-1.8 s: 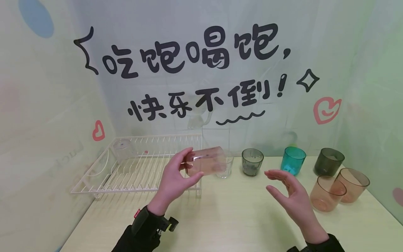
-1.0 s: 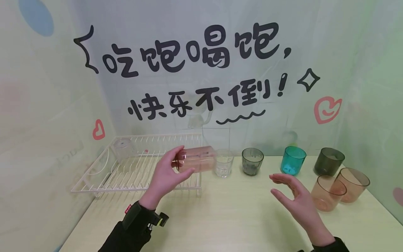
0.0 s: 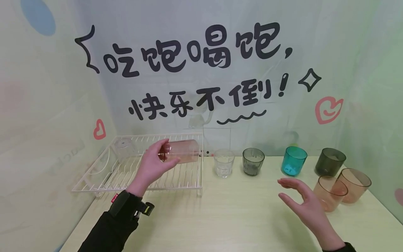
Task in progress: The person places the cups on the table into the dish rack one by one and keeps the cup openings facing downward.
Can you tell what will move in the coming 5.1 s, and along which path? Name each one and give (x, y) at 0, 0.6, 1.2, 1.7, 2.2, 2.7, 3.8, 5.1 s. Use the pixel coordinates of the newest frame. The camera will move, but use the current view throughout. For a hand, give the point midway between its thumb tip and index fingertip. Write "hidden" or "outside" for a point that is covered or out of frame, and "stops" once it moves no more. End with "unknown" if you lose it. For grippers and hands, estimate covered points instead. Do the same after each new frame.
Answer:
pink translucent cup: (180, 151) (173, 145) (165, 141) (158, 140) (155, 141) (153, 143) (147, 148) (148, 150)
left hand: (173, 149) (166, 142) (159, 137) (151, 135) (149, 137) (147, 139) (145, 142) (146, 139)
right hand: (275, 184) (279, 188) (283, 192) (289, 195) (297, 198) (302, 199) (304, 199) (307, 196)

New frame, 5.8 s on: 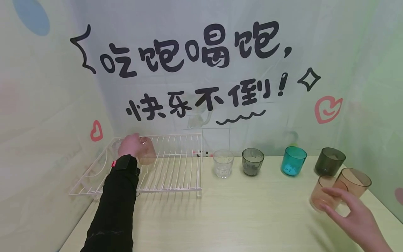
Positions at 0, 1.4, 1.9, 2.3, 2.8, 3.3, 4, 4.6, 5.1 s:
pink translucent cup: (328, 194) (328, 194) (328, 194) (328, 194) (328, 194) (327, 194) (324, 194) (312, 187) (299, 182)
left hand: (143, 140) (145, 137) (150, 144) (154, 143) unknown
right hand: (315, 194) (315, 192) (315, 191) (314, 191) (312, 192) (314, 192) (313, 197) (303, 192) (293, 187)

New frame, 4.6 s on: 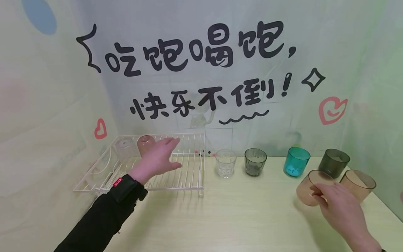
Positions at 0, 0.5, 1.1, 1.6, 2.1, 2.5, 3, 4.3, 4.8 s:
pink translucent cup: (315, 188) (302, 183) (290, 180) (281, 179) (274, 179) (269, 177) (262, 173) (250, 165) (246, 164)
left hand: (178, 151) (183, 153) (187, 156) (193, 159) (197, 161) (201, 162) (205, 163) (216, 163) (218, 162)
right hand: (306, 193) (296, 187) (284, 185) (275, 185) (268, 184) (266, 183) (261, 181) (254, 174) (251, 173)

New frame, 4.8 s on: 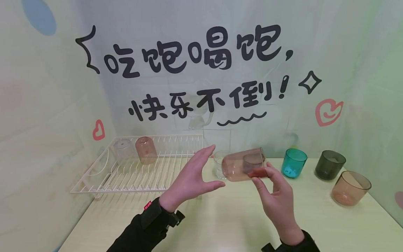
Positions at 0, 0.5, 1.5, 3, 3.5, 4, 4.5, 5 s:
pink translucent cup: (244, 165) (240, 166) (233, 168) (223, 164) (215, 161) (206, 157) (197, 153) (191, 146)
left hand: (216, 163) (219, 163) (224, 164) (213, 161) (204, 157) (196, 154) (189, 150) (184, 143)
right hand: (249, 174) (247, 173) (243, 177) (247, 176) (252, 178) (259, 179) (266, 181) (273, 181)

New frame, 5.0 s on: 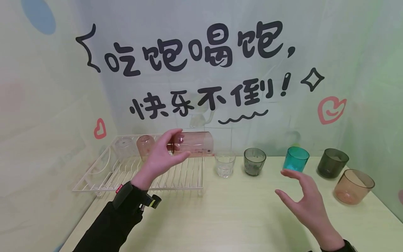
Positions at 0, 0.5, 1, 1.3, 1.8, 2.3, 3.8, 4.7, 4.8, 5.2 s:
pink translucent cup: (192, 144) (188, 141) (185, 140) (184, 139) (181, 140) (178, 142) (170, 150) stops
left hand: (185, 141) (181, 137) (178, 136) (177, 135) (174, 135) (172, 136) (172, 143) unknown
right hand: (274, 180) (282, 180) (294, 183) (301, 185) (310, 186) (317, 189) (331, 190) (335, 188) stops

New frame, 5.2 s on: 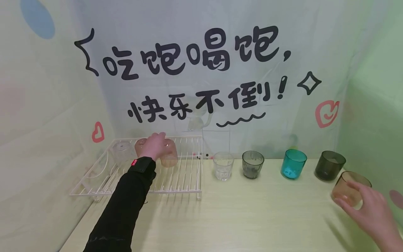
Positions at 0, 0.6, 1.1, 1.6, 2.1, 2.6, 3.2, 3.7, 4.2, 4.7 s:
pink translucent cup: (351, 189) (351, 189) (351, 189) (351, 189) (351, 189) (351, 189) (351, 189) (349, 190) (346, 190) (325, 184)
left hand: (168, 142) (169, 140) (171, 142) (171, 143) (178, 150) (183, 155) (185, 160) (190, 162) (195, 164) (198, 164)
right hand: (333, 187) (336, 185) (336, 186) (333, 185) (332, 185) (330, 184) (331, 185) (338, 188) (335, 190) (317, 186)

